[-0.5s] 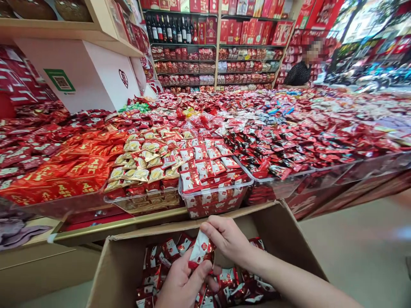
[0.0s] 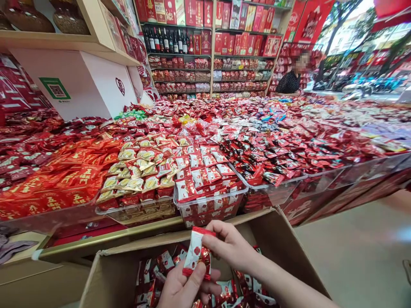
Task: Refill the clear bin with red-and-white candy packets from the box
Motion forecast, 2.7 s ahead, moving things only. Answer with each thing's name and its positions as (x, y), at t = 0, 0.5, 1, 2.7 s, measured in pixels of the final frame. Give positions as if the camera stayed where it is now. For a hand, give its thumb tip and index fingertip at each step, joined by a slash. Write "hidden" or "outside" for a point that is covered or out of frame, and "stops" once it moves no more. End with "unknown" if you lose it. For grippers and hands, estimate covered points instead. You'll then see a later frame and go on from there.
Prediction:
red-and-white candy packet: (199, 252) (213, 209) (201, 181) hidden
right hand: (202, 234)/(211, 244) (217, 199)/(216, 204) (202, 173)/(201, 168) (210, 256)/(211, 262)

